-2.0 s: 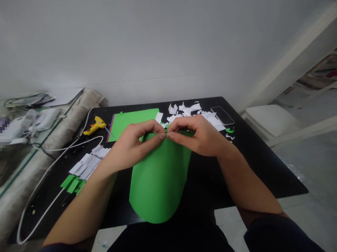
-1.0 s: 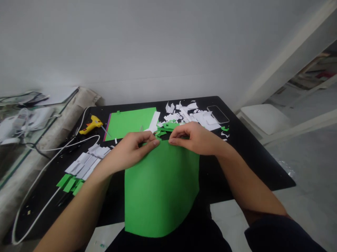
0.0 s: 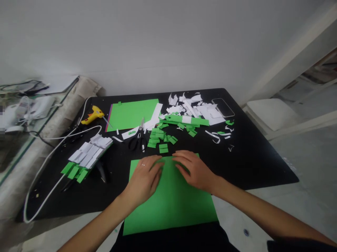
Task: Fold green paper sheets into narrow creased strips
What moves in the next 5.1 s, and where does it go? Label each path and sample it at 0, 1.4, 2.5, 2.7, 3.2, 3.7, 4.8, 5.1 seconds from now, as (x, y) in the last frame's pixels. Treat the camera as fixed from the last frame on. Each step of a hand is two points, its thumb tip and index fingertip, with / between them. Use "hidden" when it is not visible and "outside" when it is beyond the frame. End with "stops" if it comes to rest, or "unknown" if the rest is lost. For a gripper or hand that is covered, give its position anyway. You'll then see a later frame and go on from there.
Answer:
green paper sheet: (153, 197) (152, 195) (152, 195) (152, 195) (151, 183) (151, 181) stops
left hand: (159, 169)/(164, 163) (164, 185)/(168, 164) (164, 185)/(167, 164) (163, 185)/(167, 164) (164, 174)/(163, 156) (158, 178)/(157, 158) (157, 179)/(155, 158) (157, 176)/(155, 159)
right hand: (176, 165)/(169, 159) (171, 175)/(165, 160) (172, 173)/(165, 158) (172, 174)/(166, 159) (172, 165)/(165, 153) (173, 171)/(171, 154) (176, 170)/(174, 153) (177, 168)/(172, 153)

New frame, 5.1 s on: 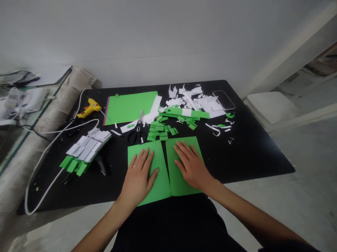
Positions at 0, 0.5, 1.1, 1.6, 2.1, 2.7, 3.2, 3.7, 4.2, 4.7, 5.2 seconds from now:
green paper sheet: (149, 172) (149, 169) (148, 174) (145, 146) (141, 91) (161, 109) (163, 118) (165, 112) (176, 113) (155, 88) (152, 116)
green paper half sheet: (186, 165) (187, 162) (204, 156) (214, 161) stops
left hand: (157, 169)/(155, 152) (161, 181)/(159, 160) (156, 202)/(162, 178) (122, 136)/(121, 135) (124, 79)/(122, 77) (149, 85)/(135, 76) (157, 92)/(143, 74) (148, 85)/(149, 75) (158, 100)/(162, 100) (109, 72)/(108, 70) (115, 79)/(113, 86)
right hand: (177, 161)/(172, 147) (174, 174)/(172, 153) (189, 160)/(187, 149) (183, 119)/(172, 114) unknown

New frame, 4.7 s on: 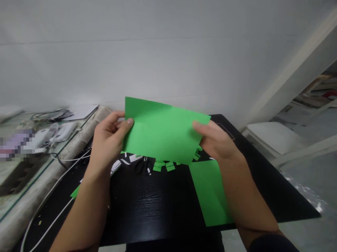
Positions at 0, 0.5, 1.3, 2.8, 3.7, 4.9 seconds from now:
green paper sheet: (164, 131) (161, 152) (171, 156) (172, 162) (180, 174) (184, 175)
left hand: (135, 121)/(133, 119) (139, 127)/(136, 131) (161, 146)/(156, 119) (168, 141)/(162, 137) (165, 144)/(167, 135) (163, 148)/(165, 142)

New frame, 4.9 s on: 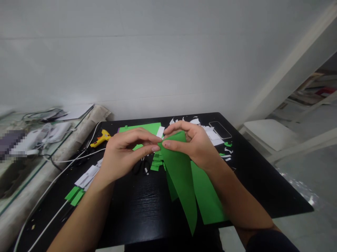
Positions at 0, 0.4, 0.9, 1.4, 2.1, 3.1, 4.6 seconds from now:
green paper sheet: (181, 175) (182, 175) (181, 173) (173, 162) (166, 152) (157, 135) (154, 159)
left hand: (159, 148)/(161, 142) (160, 148)/(161, 143) (157, 145)/(158, 138) (152, 138)/(151, 145) (147, 136)/(146, 141) (129, 124)/(128, 125) (161, 135)/(158, 137)
right hand: (162, 145)/(164, 134) (162, 145)/(164, 134) (162, 143)/(165, 133) (165, 138)/(168, 129) (168, 128)/(169, 131) (178, 124)/(180, 125) (164, 140)/(166, 135)

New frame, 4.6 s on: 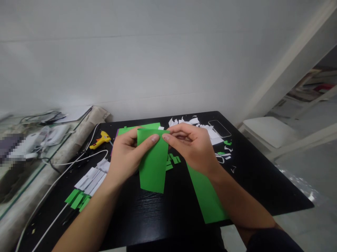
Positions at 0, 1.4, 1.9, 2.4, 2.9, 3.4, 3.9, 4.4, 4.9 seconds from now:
green paper sheet: (153, 160) (156, 163) (166, 180) (161, 196) (164, 197) (164, 197) (167, 198) (166, 196) (158, 199)
left hand: (159, 136)/(157, 138) (158, 136)/(155, 141) (154, 174)/(149, 181) (150, 193)/(152, 186) (157, 210)/(165, 198) (157, 211)/(165, 197) (158, 210)/(164, 199) (164, 206)/(160, 187) (147, 210)/(144, 190)
right hand: (162, 140)/(164, 136) (164, 138)/(168, 136) (180, 150)/(186, 156) (178, 192)/(172, 189) (172, 205)/(166, 203) (169, 207)/(161, 201) (181, 199)/(178, 198) (185, 198)/(184, 197) (166, 186)/(167, 189)

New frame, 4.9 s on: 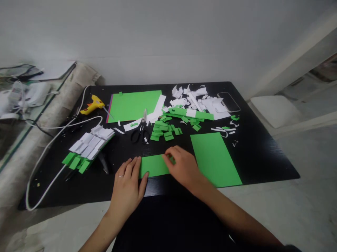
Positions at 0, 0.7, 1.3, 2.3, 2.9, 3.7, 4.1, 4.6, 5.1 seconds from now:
green paper sheet: (158, 165) (159, 166) (166, 165) (160, 165) (160, 166) (160, 166) (161, 166) (165, 165) (166, 166)
left hand: (147, 173)/(144, 157) (146, 174)/(142, 157) (153, 163)/(151, 162) (147, 156)/(140, 167) (137, 157)/(129, 169) (156, 157)/(151, 167) (155, 157)/(150, 167) (156, 157)/(149, 167) (141, 147)/(132, 158)
right hand: (166, 155)/(167, 157) (177, 152)/(181, 162) (180, 151)/(185, 158) (175, 158)/(175, 158) (176, 157)/(176, 158) (164, 156)/(165, 157) (168, 153)/(169, 154) (183, 152)/(185, 155) (171, 158)/(173, 160)

